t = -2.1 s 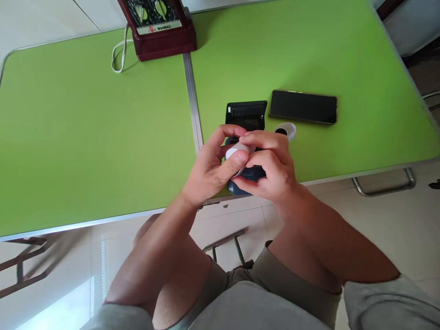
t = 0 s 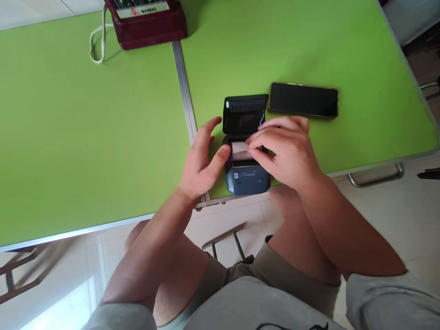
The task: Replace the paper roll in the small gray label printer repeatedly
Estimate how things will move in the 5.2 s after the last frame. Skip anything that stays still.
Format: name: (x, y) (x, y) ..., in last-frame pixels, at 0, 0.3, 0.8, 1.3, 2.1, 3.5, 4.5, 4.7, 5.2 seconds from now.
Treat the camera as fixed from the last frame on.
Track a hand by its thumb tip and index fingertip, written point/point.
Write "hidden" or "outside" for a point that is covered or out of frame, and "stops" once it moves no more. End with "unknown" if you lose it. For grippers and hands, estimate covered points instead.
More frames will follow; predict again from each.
white paper roll with narrow core: (242, 150) (246, 160) (250, 173) (251, 173) (251, 173) (248, 157) (311, 120) (313, 126) (313, 123)
white paper roll with wide black core: (285, 127) (285, 127) (285, 127) (285, 127) (285, 127) (285, 127) (285, 127) (285, 127) (291, 144)
left hand: (227, 152)/(224, 119) (223, 142)/(225, 111) (248, 157)/(247, 141) (247, 159)/(247, 130) (252, 200)/(227, 149) (255, 197)/(227, 151) (253, 195)/(227, 150) (255, 198)/(227, 149) (255, 199)/(226, 150)
right hand: (253, 142)/(253, 153) (253, 162)/(259, 177) (258, 177)/(261, 181) (255, 153)/(284, 162) (260, 148)/(282, 171) (250, 152)/(243, 146) (300, 129)/(309, 111) (307, 140)/(313, 114) (277, 147)/(286, 126)

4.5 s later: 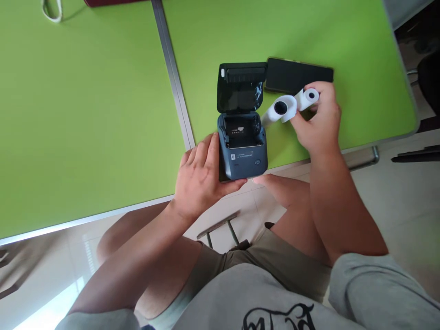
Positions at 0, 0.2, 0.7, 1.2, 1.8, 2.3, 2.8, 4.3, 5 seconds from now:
white paper roll with wide black core: (279, 110) (279, 110) (287, 126) (284, 129) (246, 120) (241, 140) (244, 143) (246, 157) (246, 157)
left hand: (249, 179)/(221, 133) (251, 181)/(221, 133) (252, 182)/(219, 134) (250, 180)/(217, 134) (248, 178)/(219, 136) (246, 178)/(227, 135) (243, 178)/(238, 152) (248, 183)/(221, 136) (249, 184)/(220, 137)
right hand: (294, 112)/(304, 92) (302, 122)/(310, 92) (273, 129)/(282, 105) (271, 131)/(270, 116) (247, 129)/(250, 124) (251, 147)/(251, 153) (267, 104)/(272, 68) (258, 118)/(249, 101) (255, 120)/(263, 90)

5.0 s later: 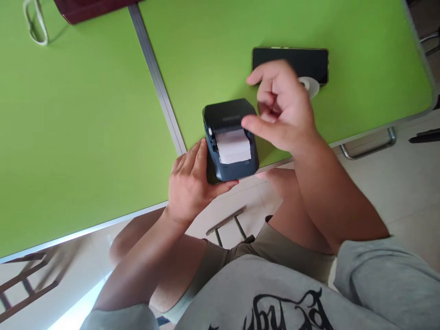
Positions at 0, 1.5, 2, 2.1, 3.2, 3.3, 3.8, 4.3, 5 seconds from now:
white paper roll with narrow core: (309, 87) (309, 87) (309, 87) (309, 87) (228, 127) (228, 128) (223, 139) (235, 149) (235, 156)
white paper roll with wide black core: (232, 145) (277, 109) (268, 105) stops
left hand: (241, 185)/(209, 140) (238, 183)/(209, 138) (239, 184)/(209, 140) (239, 183)/(208, 139) (241, 185)/(210, 139) (240, 185)/(210, 139) (240, 184)/(229, 145) (237, 184)/(234, 156) (237, 178)/(222, 143)
right hand: (238, 121)/(242, 90) (258, 118)/(266, 117) (293, 108)/(312, 67) (290, 105)/(311, 60) (240, 125)/(225, 128) (238, 127)/(228, 133) (229, 150)/(243, 161) unknown

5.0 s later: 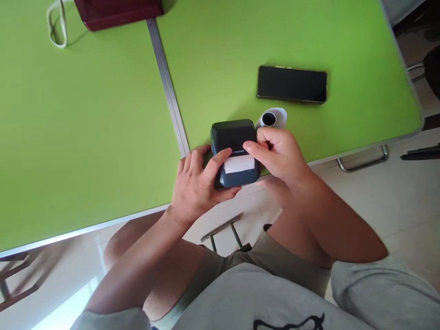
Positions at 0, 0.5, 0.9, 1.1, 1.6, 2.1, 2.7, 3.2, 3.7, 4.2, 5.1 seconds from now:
white paper roll with narrow core: (239, 163) (239, 163) (239, 163) (239, 163) (239, 163) (239, 163) (236, 146) (272, 128) (310, 108) (302, 107) (302, 107)
left hand: (239, 185)/(227, 150) (242, 189)/(214, 141) (239, 184)/(225, 148) (242, 186)/(214, 142) (240, 185)/(215, 143) (241, 184)/(214, 141) stops
right hand: (243, 144)/(268, 154) (257, 134)/(265, 152) (245, 146)/(264, 153) (247, 143)/(263, 154) (246, 149)/(264, 154) (247, 147)/(264, 140) (236, 141)/(240, 140) unknown

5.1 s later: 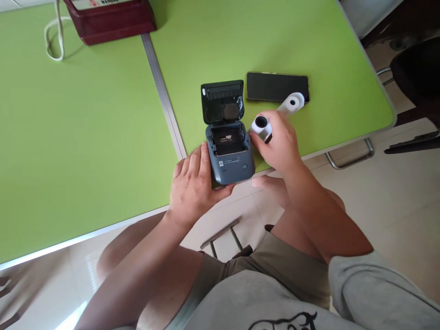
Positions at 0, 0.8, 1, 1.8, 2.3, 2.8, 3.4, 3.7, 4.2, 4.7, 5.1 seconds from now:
white paper roll with wide black core: (261, 126) (232, 132) (227, 137) (227, 131) (227, 126) (222, 139) (231, 149) (231, 151) (235, 161) stops
left hand: (235, 181)/(206, 143) (234, 181)/(206, 144) (235, 181)/(207, 144) (234, 180)/(207, 145) (236, 180)/(207, 145) (236, 180)/(206, 143) (230, 179)/(230, 155) (230, 179)/(230, 155) (230, 180)/(222, 148) (235, 183)/(208, 140) (233, 188)/(213, 142)
right hand: (251, 134)/(253, 120) (240, 140)/(230, 125) (236, 142)/(235, 139) (233, 136)/(241, 134) (230, 129)/(240, 129) (230, 144)/(240, 145) (241, 122)/(239, 89) (252, 113)/(237, 104) (228, 142)/(218, 127) (230, 135)/(221, 122) (245, 119)/(232, 119)

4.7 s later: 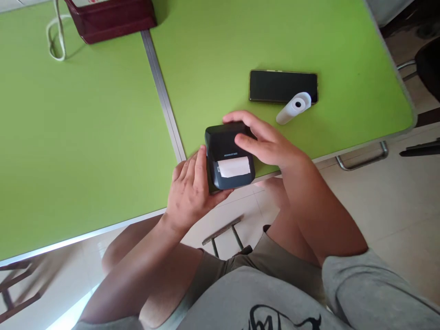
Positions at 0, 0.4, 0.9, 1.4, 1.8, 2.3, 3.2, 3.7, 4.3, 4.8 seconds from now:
white paper roll with wide black core: (234, 167) (234, 167) (234, 167) (234, 167) (228, 150) (245, 106) (257, 118) stops
right hand: (229, 141)/(220, 126) (245, 125)/(233, 124) (234, 157)/(233, 126) (238, 108)/(244, 117) (238, 144)/(227, 139) (251, 125)/(245, 91) (252, 127)/(249, 111) (299, 120)/(309, 83) (283, 121)/(298, 92) (280, 122)/(292, 96)

